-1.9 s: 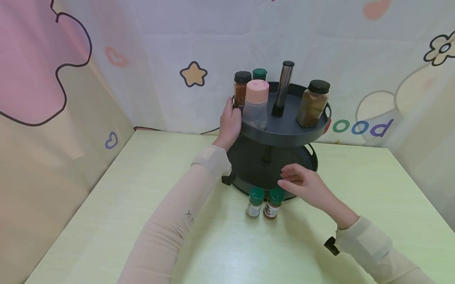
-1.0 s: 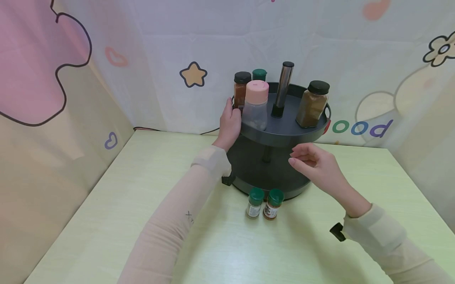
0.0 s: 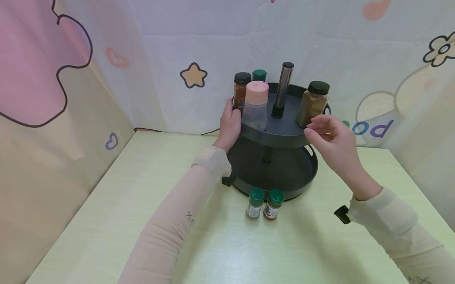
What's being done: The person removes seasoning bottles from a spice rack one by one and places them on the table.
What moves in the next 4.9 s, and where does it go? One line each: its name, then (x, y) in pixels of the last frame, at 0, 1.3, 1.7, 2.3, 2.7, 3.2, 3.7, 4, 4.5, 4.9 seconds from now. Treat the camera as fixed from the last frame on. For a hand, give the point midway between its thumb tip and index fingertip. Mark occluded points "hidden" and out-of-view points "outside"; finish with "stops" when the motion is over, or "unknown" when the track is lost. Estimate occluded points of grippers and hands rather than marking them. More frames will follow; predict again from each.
right hand: (305, 128) (319, 100) (316, 96) (315, 95) (310, 100) (310, 100) (309, 101) (306, 99) (303, 97) (302, 96)

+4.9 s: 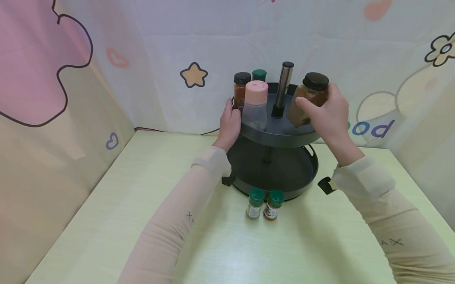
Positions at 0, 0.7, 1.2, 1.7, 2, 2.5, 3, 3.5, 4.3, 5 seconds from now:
black-lidded jar of brown spice: (308, 99) (311, 109) (313, 118) (315, 127) (313, 136) (309, 154) (306, 165) (305, 176) (303, 188) (300, 195)
right hand: (302, 96) (305, 106) (306, 113) (309, 122) (308, 131) (304, 149) (302, 159) (301, 168) (298, 183) (295, 189)

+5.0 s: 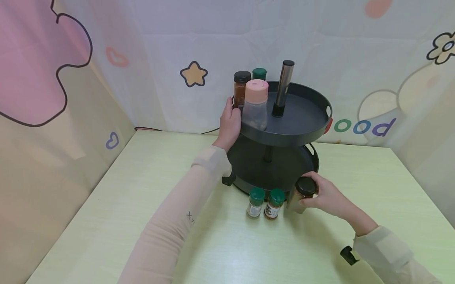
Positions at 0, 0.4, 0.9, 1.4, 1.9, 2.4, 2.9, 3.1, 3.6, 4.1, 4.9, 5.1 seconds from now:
black-lidded jar of brown spice: (301, 194) (299, 196) (299, 199) (297, 201) stops

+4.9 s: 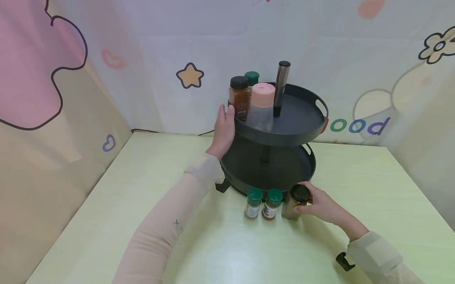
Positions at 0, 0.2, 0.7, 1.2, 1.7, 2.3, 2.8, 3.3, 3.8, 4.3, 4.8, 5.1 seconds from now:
left hand: (228, 107) (226, 104) (230, 105) (232, 106) (235, 108) (237, 112) (244, 115) (233, 106) (231, 103) (232, 103) (234, 108) (235, 110)

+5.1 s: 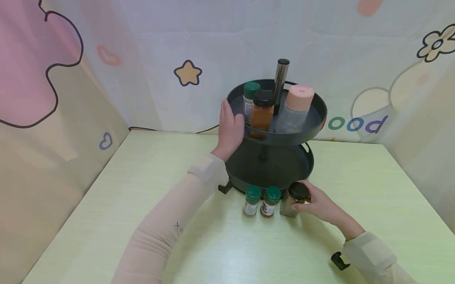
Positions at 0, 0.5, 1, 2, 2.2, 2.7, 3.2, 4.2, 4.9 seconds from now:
right hand: (288, 191) (288, 193) (287, 192) (299, 171) (304, 163) (317, 140) (317, 128) (302, 108) (294, 109)

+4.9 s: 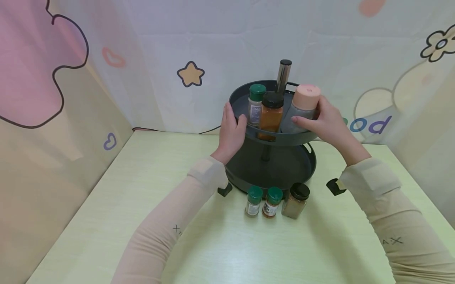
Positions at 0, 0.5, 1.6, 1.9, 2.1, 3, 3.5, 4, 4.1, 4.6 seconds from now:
clear bottle with pink cap: (301, 110) (302, 110) (306, 103) (308, 100) (309, 98) (323, 108) (331, 120) (337, 131) (338, 133) (334, 147)
right hand: (297, 110) (296, 109) (301, 100) (302, 97) (302, 95) (314, 105) (321, 119) (328, 130) (328, 132) (325, 144)

